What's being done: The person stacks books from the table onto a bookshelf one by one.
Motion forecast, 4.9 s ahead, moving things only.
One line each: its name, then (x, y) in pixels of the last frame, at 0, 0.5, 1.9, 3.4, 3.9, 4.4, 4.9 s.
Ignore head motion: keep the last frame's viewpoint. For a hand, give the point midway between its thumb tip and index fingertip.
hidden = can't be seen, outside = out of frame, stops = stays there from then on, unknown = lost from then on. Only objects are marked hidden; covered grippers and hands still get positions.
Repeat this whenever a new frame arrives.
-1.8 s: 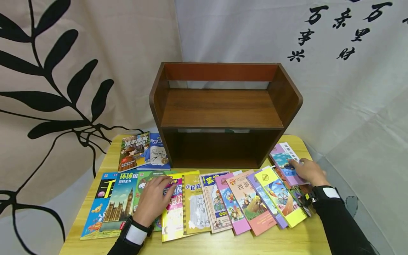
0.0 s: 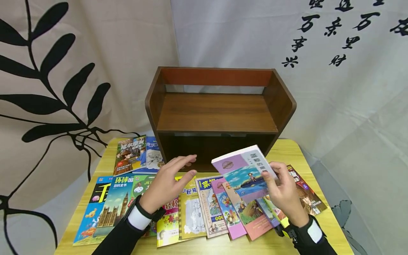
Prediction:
purple and white book with sea picture: (247, 178) (229, 185) (217, 159) (219, 128) (220, 127) (219, 121) (218, 115)
left hand: (197, 166) (216, 180) (193, 154) (196, 137) (196, 134) (196, 128) (196, 123)
right hand: (267, 172) (245, 182) (249, 167) (249, 140) (246, 136) (246, 132) (243, 126)

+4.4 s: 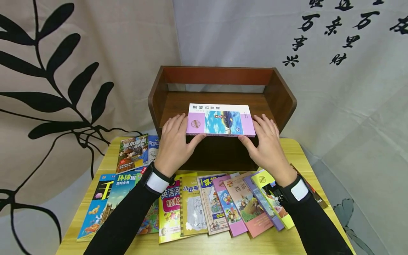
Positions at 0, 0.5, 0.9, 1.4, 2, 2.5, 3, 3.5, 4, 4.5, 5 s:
purple and white book with sea picture: (221, 120) (220, 114) stops
blue and black book with cartoon rabbit: (98, 205) (98, 205) (98, 205) (98, 205) (98, 205) (98, 205) (98, 205) (107, 197) (105, 200) (105, 192) (100, 190)
left hand: (197, 126) (198, 121) (198, 118) (196, 127) (175, 160) (131, 172) (106, 183) (100, 189) (100, 193) (97, 186) (81, 183)
right hand: (247, 129) (244, 124) (244, 122) (253, 128) (250, 168) (256, 177) (258, 177) (259, 177) (255, 176) stops

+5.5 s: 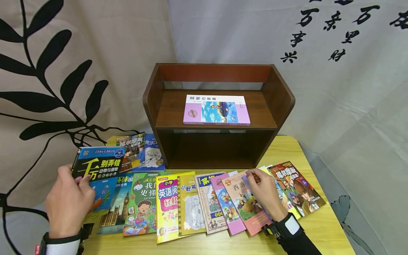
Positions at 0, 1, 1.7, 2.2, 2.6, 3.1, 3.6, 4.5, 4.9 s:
blue and black book with cartoon rabbit: (96, 181) (192, 179) (198, 173) (201, 179) (204, 175) (200, 162) (202, 164) (211, 158) (211, 166)
left hand: (78, 173) (174, 173) (172, 164) (185, 167) (184, 167) (168, 157) (174, 161) (190, 156) (193, 165)
right hand: (248, 174) (206, 184) (226, 176) (227, 175) (235, 168) (245, 170) (234, 176) (236, 168) (234, 174)

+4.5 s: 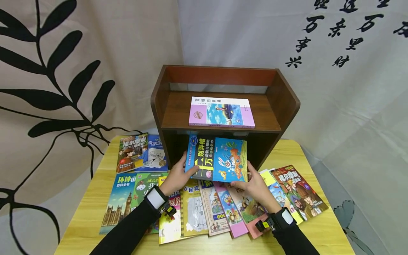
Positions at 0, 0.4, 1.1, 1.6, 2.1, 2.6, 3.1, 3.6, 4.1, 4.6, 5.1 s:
blue and black book with cartoon rabbit: (216, 159) (216, 167) (216, 165) (215, 158) (214, 155) (215, 154) stops
left hand: (194, 157) (196, 166) (197, 172) (198, 168) (198, 165) (197, 163) (197, 161) (197, 161) (197, 162) (200, 172) (200, 179)
right hand: (239, 170) (237, 176) (238, 173) (235, 170) (235, 165) (235, 166) (235, 163) (235, 163) (240, 162) (237, 177) (269, 169)

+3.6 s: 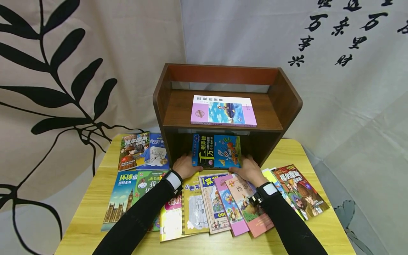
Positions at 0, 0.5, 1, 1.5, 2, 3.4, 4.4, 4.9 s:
red-brown detective comic book: (300, 191) (300, 191) (300, 191) (300, 191) (297, 189) (293, 190) (239, 189) (228, 173)
left hand: (198, 160) (198, 160) (202, 171) (202, 177) (199, 180) (199, 176) (228, 170) (212, 158)
right hand: (236, 162) (242, 161) (239, 176) (271, 168) (303, 175) (301, 170) (243, 167) (255, 159)

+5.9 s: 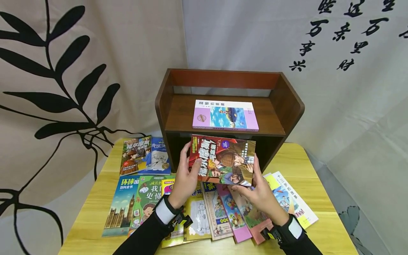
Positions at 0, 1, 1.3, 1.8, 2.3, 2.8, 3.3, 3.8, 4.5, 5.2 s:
red-brown detective comic book: (222, 160) (226, 155) (227, 146) (226, 133) (227, 128) (226, 125) (226, 119) (225, 115) stops
left hand: (197, 150) (202, 157) (203, 147) (202, 134) (204, 133) (204, 131) (205, 126) (205, 121) (205, 119) (198, 127)
right hand: (247, 171) (255, 166) (257, 156) (256, 141) (256, 139) (253, 136) (252, 130) (251, 125) (251, 123) (264, 135)

